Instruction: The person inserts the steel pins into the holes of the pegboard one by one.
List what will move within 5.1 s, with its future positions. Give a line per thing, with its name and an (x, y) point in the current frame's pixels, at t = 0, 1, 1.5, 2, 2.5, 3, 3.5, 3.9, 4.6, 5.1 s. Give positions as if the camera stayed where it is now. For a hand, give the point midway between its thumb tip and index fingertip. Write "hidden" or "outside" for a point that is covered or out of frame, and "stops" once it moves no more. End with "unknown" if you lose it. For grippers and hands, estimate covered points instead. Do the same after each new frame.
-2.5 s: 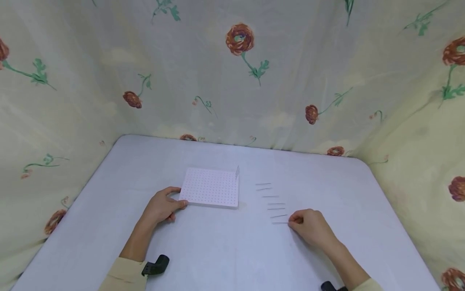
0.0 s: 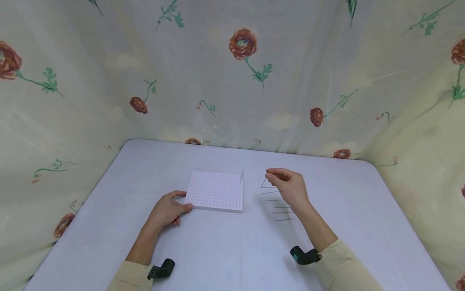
thin steel pin: (264, 183) (244, 181) stops
right hand: (268, 172) (251, 173) (249, 174) (248, 175) (247, 176) (252, 176) (275, 179) (292, 196) (310, 209) (304, 217)

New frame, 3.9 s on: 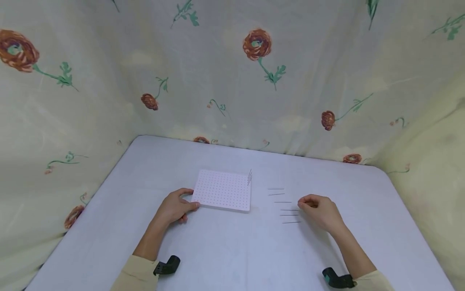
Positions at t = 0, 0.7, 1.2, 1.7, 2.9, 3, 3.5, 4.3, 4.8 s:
thin steel pin: (292, 222) (292, 222) (292, 222) (292, 222) (290, 219) (291, 218) (288, 211) (274, 199) (270, 193)
right hand: (299, 200) (317, 214) (311, 222) (302, 219) (301, 221) (302, 221) (294, 218) (284, 193) (277, 183)

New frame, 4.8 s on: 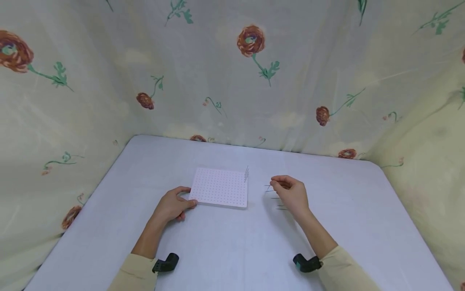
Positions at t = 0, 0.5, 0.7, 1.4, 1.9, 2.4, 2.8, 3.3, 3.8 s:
thin steel pin: (267, 188) (250, 180) (248, 180) stops
right hand: (274, 179) (258, 173) (256, 173) (253, 175) (252, 175) (253, 175) (262, 176) (281, 180) (293, 197)

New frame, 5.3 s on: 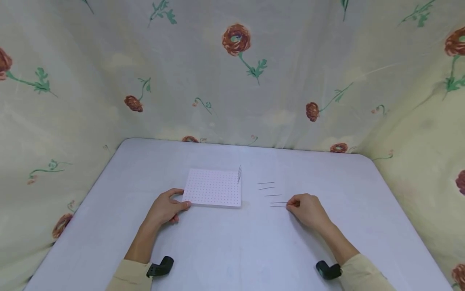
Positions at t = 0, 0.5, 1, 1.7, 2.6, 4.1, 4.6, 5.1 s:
thin steel pin: (278, 206) (277, 204) (278, 200) (269, 197) (258, 189) (239, 182) stops
right hand: (289, 204) (289, 205) (289, 203) (278, 194) (265, 179) (244, 175) (244, 177) (254, 177)

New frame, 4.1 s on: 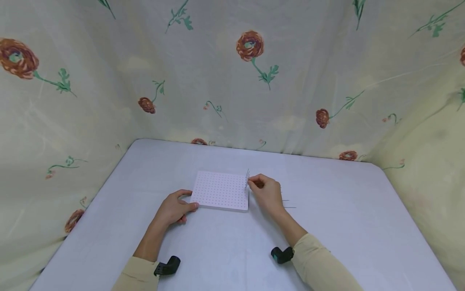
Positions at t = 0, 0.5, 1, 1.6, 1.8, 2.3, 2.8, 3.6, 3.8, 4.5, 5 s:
right hand: (252, 179) (252, 181) (262, 181) (287, 187) (294, 191) (300, 202) (298, 203) (296, 204) (296, 204) (298, 205) (295, 202)

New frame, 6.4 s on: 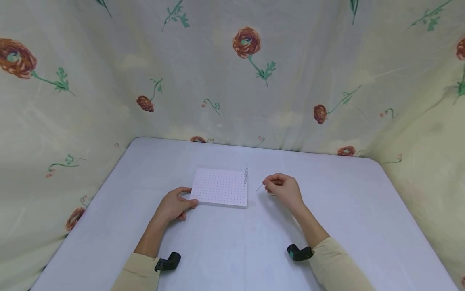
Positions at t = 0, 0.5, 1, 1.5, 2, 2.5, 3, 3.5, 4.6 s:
thin steel pin: (259, 188) (251, 184) (247, 185) stops
right hand: (268, 180) (258, 176) (254, 179) (251, 181) (252, 182) (271, 178) (289, 182) (297, 188) (289, 192)

